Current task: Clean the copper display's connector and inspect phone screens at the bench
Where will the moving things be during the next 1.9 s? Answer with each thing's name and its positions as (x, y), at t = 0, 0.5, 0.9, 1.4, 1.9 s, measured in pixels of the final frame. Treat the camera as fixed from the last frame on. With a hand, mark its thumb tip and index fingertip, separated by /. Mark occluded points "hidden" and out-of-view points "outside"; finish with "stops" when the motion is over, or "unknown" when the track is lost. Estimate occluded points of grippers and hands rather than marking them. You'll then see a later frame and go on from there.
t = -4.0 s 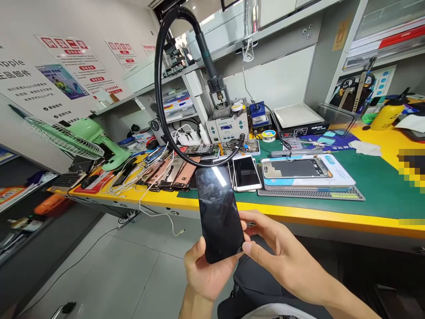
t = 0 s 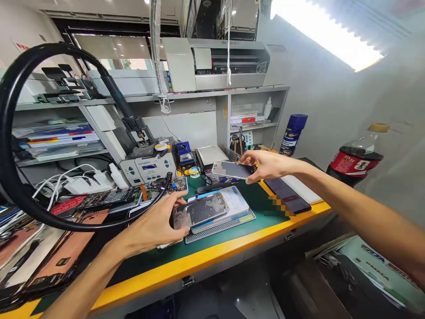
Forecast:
phone screen with dark gray and silver backing: (234, 169) (222, 197) (212, 204) stops
left hand: (185, 227)/(187, 195) (200, 216)/(200, 185) (197, 223)/(194, 190) (194, 219)/(193, 191) (193, 216)/(193, 191)
right hand: (248, 181)/(241, 164) (242, 205)/(228, 187) (233, 210)/(221, 193) (229, 210)/(218, 193) (228, 207)/(215, 193)

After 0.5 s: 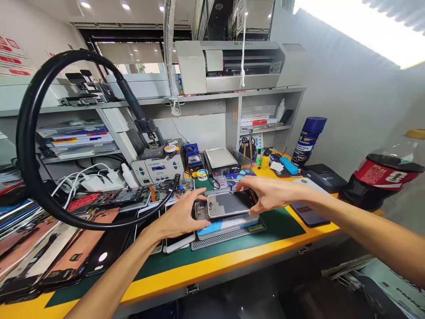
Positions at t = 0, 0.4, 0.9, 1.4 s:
phone screen with dark gray and silver backing: (230, 204) (219, 210) (219, 209) (216, 209)
left hand: (207, 222)/(208, 189) (204, 230)/(202, 195) stops
right hand: (253, 214)/(237, 193) (242, 219)/(229, 200) (238, 218)/(226, 199) (237, 215)/(223, 198)

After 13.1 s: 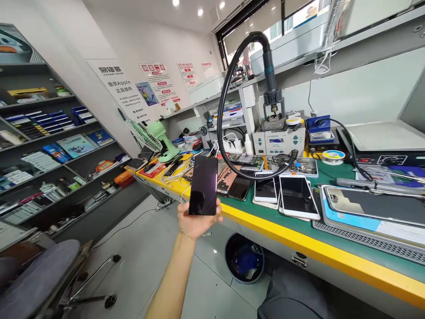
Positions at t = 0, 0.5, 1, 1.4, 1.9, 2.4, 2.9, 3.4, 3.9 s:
copper-backed display with bottom connector board: (204, 186) (228, 203) (264, 210) (285, 205) (287, 207) (301, 216) (302, 212) (287, 229) (282, 230)
left hand: (189, 202)/(210, 195) (210, 224)/(242, 213) (257, 238)/(264, 223) (290, 243)/(273, 219) (275, 217)/(279, 223) (288, 217)/(286, 227) (287, 214)/(288, 213) (316, 255)/(288, 201) (301, 247)/(278, 202)

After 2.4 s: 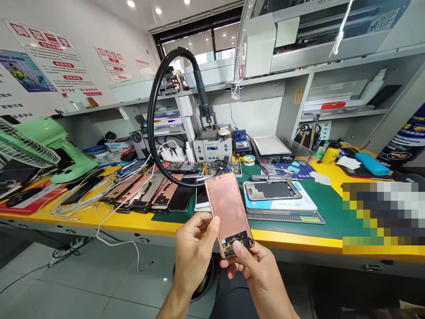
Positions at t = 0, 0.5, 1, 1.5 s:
copper-backed display with bottom connector board: (228, 214) (229, 210) (216, 232) (212, 234)
left hand: (219, 219)/(218, 228) (218, 216)/(219, 215) (234, 248)/(217, 204) (225, 245)/(211, 206)
right hand: (234, 242)/(225, 249) (242, 242)/(236, 240) (275, 237)/(253, 228) (266, 239)/(254, 234)

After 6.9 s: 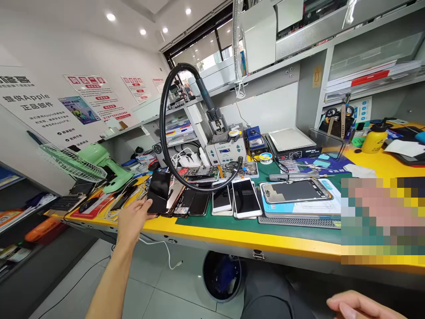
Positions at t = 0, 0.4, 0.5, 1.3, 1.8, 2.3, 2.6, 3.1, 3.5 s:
copper-backed display with long black flex cable: (159, 192) (203, 225) (227, 228) (278, 229) (273, 234) (267, 235) (269, 232) (268, 235) (270, 220)
left hand: (154, 200)/(150, 205) (198, 242)/(198, 244) (220, 246)/(221, 249) (243, 206)/(233, 184) unknown

